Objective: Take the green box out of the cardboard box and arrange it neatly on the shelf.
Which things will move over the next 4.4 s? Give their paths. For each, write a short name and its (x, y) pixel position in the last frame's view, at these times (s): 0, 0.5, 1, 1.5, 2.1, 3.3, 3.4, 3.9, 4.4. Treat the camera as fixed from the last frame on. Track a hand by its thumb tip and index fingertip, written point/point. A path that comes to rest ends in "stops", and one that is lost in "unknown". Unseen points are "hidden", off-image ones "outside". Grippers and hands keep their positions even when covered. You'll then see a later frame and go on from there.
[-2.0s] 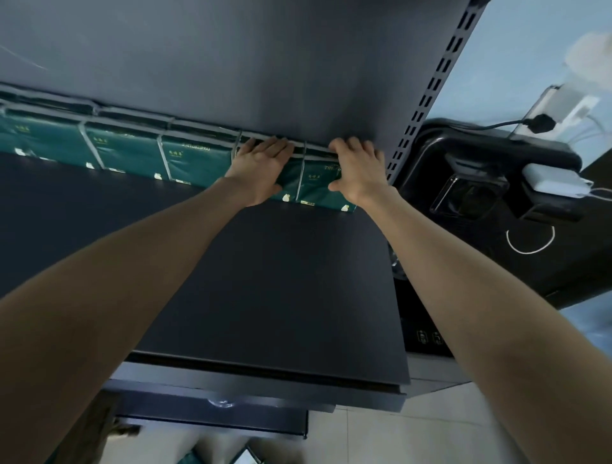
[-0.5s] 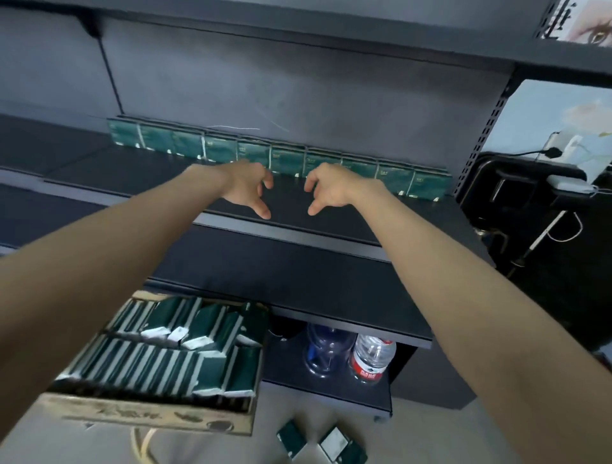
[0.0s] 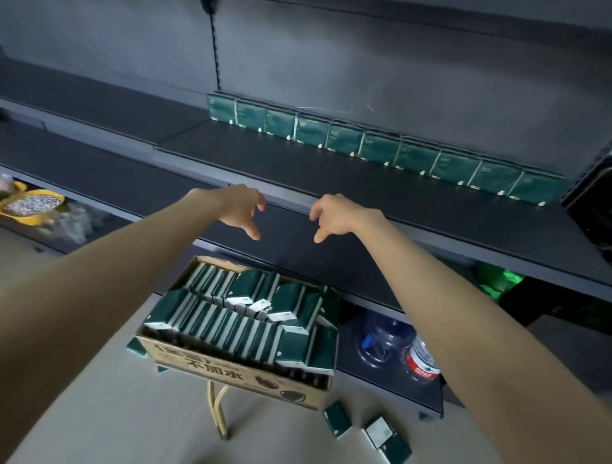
green tissue pack: (167, 308) (167, 308) (167, 308) (164, 310) (163, 293) (194, 114) (199, 113) (213, 111) (216, 112)
left hand: (262, 237)/(263, 208) (181, 263)/(192, 244) (166, 303)/(185, 279) (163, 312)/(190, 290) (157, 292)/(163, 278) (190, 114)/(196, 100) (196, 112)/(203, 99) (211, 116)/(220, 93) (215, 120)/(223, 95)
right hand: (313, 241)/(311, 219) (224, 269)/(229, 256) (203, 308)/(212, 293) (189, 325)/(208, 304) (192, 310)/(209, 296) (226, 120)/(236, 108) (231, 116)/(240, 103) (242, 119)/(247, 97) (247, 121)/(248, 98)

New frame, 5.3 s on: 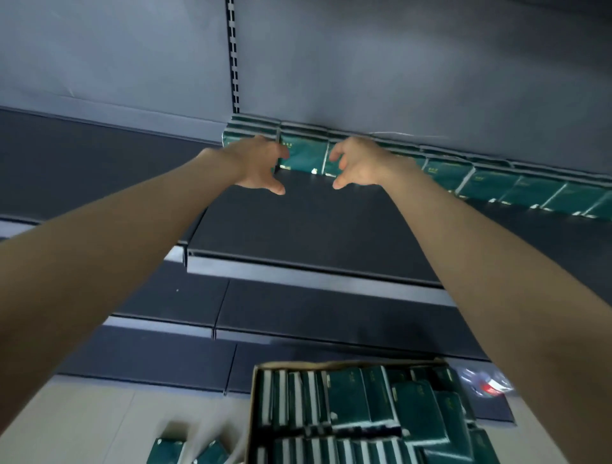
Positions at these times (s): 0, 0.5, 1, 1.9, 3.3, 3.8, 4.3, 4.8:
green tissue pack: hidden outside outside outside (315, 170) (301, 159) stops
left hand: (283, 192)/(286, 154) (331, 345)/(326, 298) outside/(293, 429) outside/(287, 459) (276, 180)/(272, 137) (260, 164)/(269, 116) (263, 164)/(273, 122) (268, 157)/(277, 118)
right hand: (333, 187)/(329, 158) (370, 355)/(360, 314) outside/(338, 434) outside (312, 173)/(316, 153) (301, 161)/(304, 137) (299, 162)/(302, 128) (306, 153)/(305, 121)

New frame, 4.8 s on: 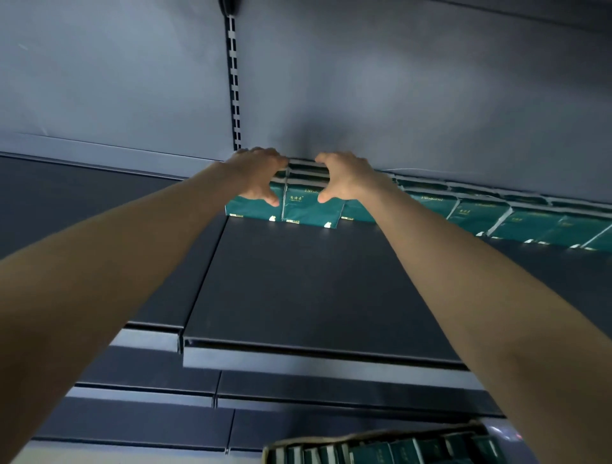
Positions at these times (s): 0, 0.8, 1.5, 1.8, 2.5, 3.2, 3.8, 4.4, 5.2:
green tissue pack: outside outside outside outside outside (411, 442) (391, 237) (368, 212) (368, 214)
left hand: (277, 205)/(287, 158) (363, 441)/(353, 358) outside outside outside outside/(362, 414) (343, 248)/(337, 194) (324, 217)/(334, 166) (338, 210)/(348, 166)
right hand: (322, 199)/(319, 160) (431, 432)/(409, 365) outside outside outside (430, 420)/(422, 416) (398, 241)/(397, 210) (370, 212)/(376, 184) (385, 211)/(382, 171)

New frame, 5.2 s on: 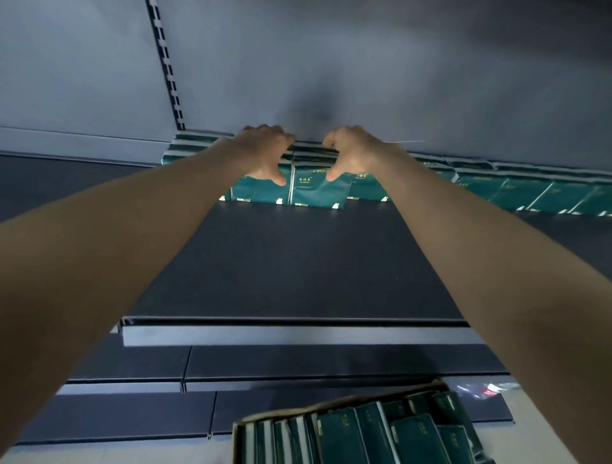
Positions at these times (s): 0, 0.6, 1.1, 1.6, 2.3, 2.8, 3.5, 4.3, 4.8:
green tissue pack: hidden outside outside outside outside (409, 450) (399, 215) (371, 190) (371, 190)
left hand: (282, 183)/(290, 138) (378, 374)/(355, 301) outside outside outside outside/(366, 412) (350, 229)/(339, 180) (324, 199)/(337, 147) (327, 197)/(338, 146)
right hand: (329, 181)/(325, 142) (424, 359)/(404, 308) outside outside outside (445, 442)/(455, 458) (400, 217)/(397, 187) (371, 194)/(378, 153) (369, 197)/(368, 152)

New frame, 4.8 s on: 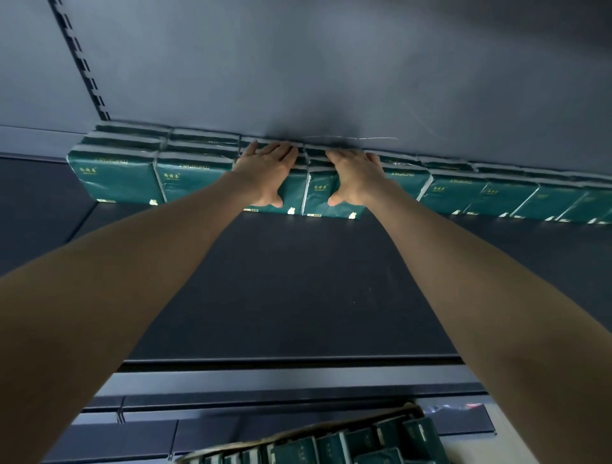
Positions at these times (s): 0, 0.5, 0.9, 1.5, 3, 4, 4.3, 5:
green tissue pack: (379, 457) (379, 457) (379, 457) outside (424, 374) (391, 199) stops
left hand: (279, 201)/(292, 142) (319, 251)/(322, 182) outside/(352, 372) outside (429, 454)/(414, 422) (347, 210)/(358, 148) (345, 207)/(358, 149) (365, 207)/(369, 147)
right hand: (329, 202)/(328, 150) (381, 245)/(370, 193) (446, 445)/(414, 370) outside (492, 461)/(467, 398) (396, 200)/(396, 167) (389, 203)/(394, 149) (419, 195)/(411, 152)

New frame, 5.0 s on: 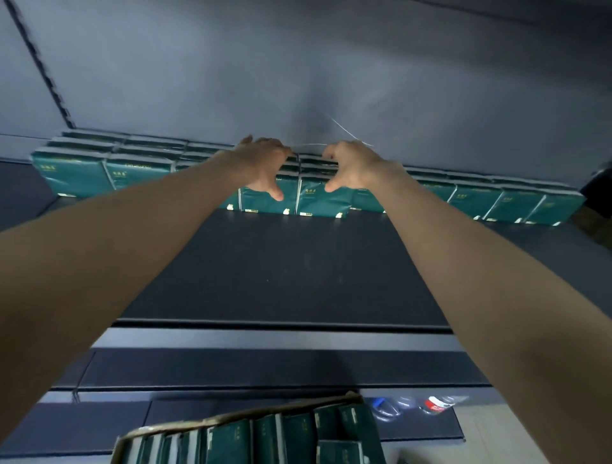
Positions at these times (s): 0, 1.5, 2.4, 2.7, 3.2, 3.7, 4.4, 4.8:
green tissue pack: hidden (298, 452) (312, 433) (386, 338) (408, 210) (381, 202) (378, 201) (393, 208)
left hand: (281, 200)/(288, 149) outside/(229, 457) (286, 459)/(287, 403) (351, 357)/(345, 327) (362, 223)/(359, 170) (341, 208)/(347, 161) (337, 207)/(346, 158) (352, 227)/(349, 181)
right hand: (328, 190)/(326, 154) outside/(290, 453) (338, 443)/(328, 409) (391, 342)/(385, 298) (411, 209)/(408, 177) (382, 201)/(381, 175) (379, 205)/(377, 167) (394, 220)/(386, 186)

